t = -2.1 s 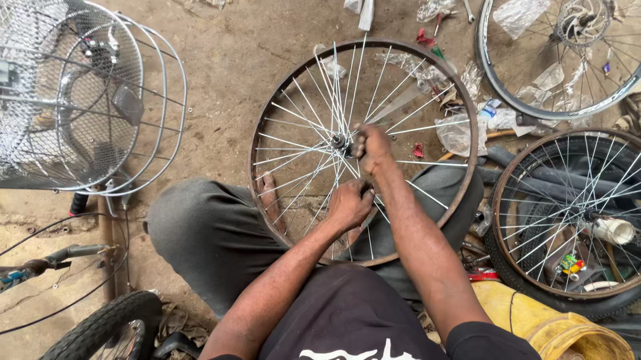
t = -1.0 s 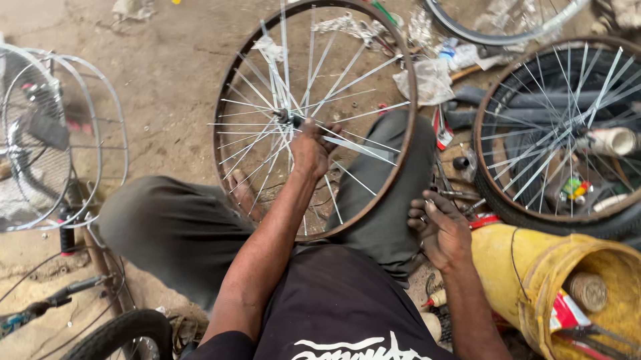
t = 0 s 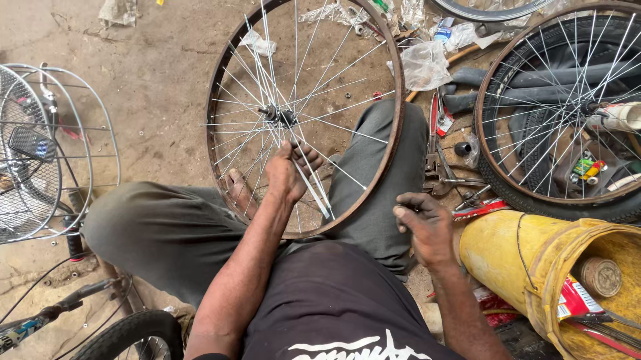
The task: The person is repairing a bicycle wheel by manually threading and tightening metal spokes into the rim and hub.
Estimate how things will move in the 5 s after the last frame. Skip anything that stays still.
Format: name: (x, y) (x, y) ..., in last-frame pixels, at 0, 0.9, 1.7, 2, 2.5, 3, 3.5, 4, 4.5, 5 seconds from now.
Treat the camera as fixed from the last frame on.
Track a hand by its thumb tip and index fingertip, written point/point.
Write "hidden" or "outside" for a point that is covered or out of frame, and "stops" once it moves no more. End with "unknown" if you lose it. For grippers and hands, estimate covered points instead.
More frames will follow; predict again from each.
left hand: (286, 142)/(299, 143) (352, 186)/(348, 186) (352, 192)/(347, 184) (350, 190)/(343, 184) (356, 194)/(348, 205) (356, 194)/(352, 193) (349, 205)/(349, 201) (351, 196)/(345, 202) (347, 198)/(344, 206) (345, 202)/(344, 182)
right hand: (399, 210)/(398, 200) (366, 210)/(367, 207) (355, 214)/(357, 213) (358, 210)/(366, 208) (356, 212)/(375, 205) (360, 208)/(373, 202) (421, 193)/(425, 181) (447, 172)/(444, 164) (447, 171)/(444, 165) (397, 191)/(397, 183)

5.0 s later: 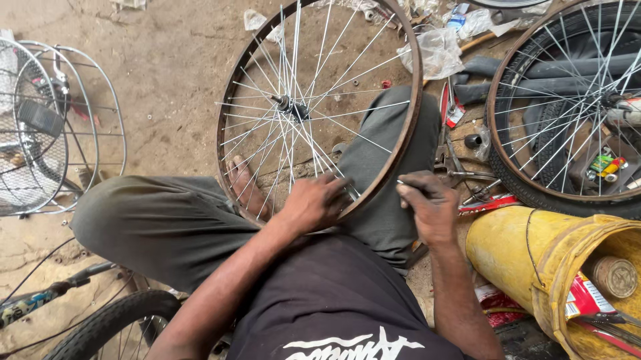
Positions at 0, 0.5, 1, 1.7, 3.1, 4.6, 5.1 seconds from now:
left hand: (348, 199)/(348, 178) (374, 163)/(370, 159) (355, 193)/(349, 201) (367, 186)/(367, 196) (367, 186)/(368, 196) (358, 178)/(360, 181) (359, 178)/(358, 185)
right hand: (402, 188)/(402, 180) (395, 176)/(399, 173) (373, 204)/(376, 199) (381, 202)/(385, 191) (373, 201)/(379, 181) (367, 195)/(374, 187) (365, 196)/(371, 190)

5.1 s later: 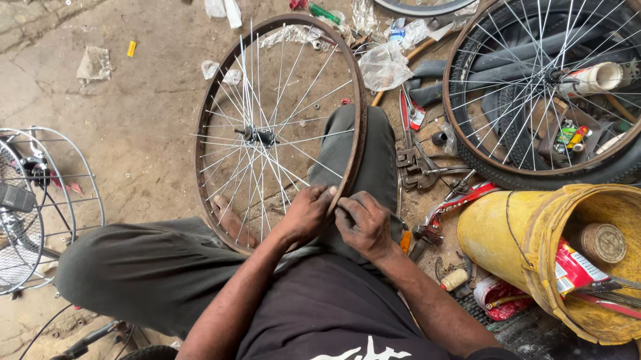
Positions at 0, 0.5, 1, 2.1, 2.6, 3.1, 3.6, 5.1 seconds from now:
left hand: (332, 191)/(335, 198) (332, 194)/(336, 203) (333, 195)/(337, 198) (335, 193)/(336, 199) (335, 197)/(338, 199) (336, 187)/(338, 198) (328, 202)/(328, 213) (340, 192)/(337, 203)
right hand: (339, 206)/(342, 200) (337, 208)/(342, 200) (340, 206)/(344, 202) (338, 205)/(343, 199) (342, 207)/(345, 200) (342, 204)/(346, 196) (344, 207)/(347, 200) (420, 163)/(417, 154)

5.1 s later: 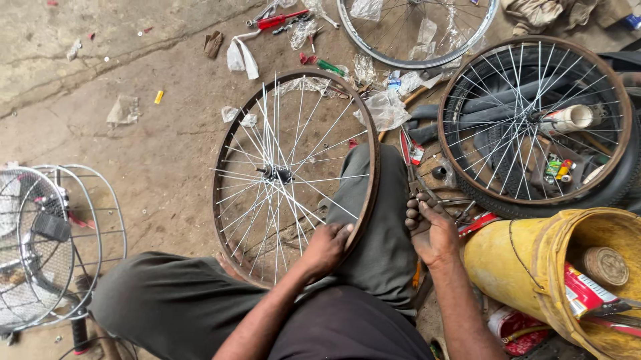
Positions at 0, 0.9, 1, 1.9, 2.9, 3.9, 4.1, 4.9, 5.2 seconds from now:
rusty bicycle wheel with loose silver spokes: (294, 178) (289, 186) (284, 187) (280, 191) (279, 180) (253, 217) (274, 198) (279, 177) (283, 177)
left hand: (351, 230)/(347, 241) (330, 270)/(327, 270) (321, 274)/(318, 266) (231, 212)/(232, 214) (297, 213)/(300, 208) (321, 252)/(317, 253) (336, 244)/(330, 245) (328, 222)/(324, 225) (329, 225)/(325, 224)
right hand: (424, 205)/(420, 197) (414, 193)/(411, 184) (407, 193)/(405, 186) (374, 174)/(364, 183) (276, 158)/(279, 161) (387, 242)/(382, 237) (406, 229)/(398, 224) (355, 252)/(352, 249) (345, 243)/(345, 238)

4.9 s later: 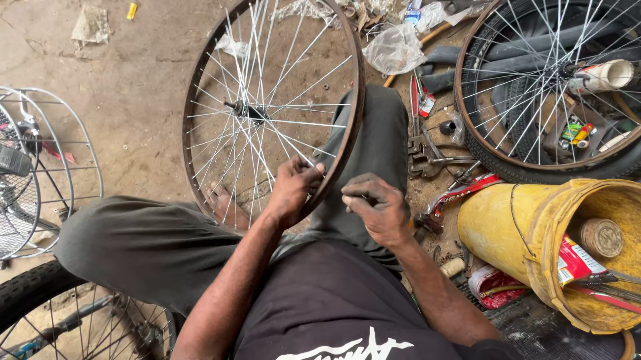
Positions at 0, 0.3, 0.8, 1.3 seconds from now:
right hand: (348, 200)/(345, 196) (338, 190)/(339, 185) (333, 192)/(332, 190) (332, 191)/(333, 188)

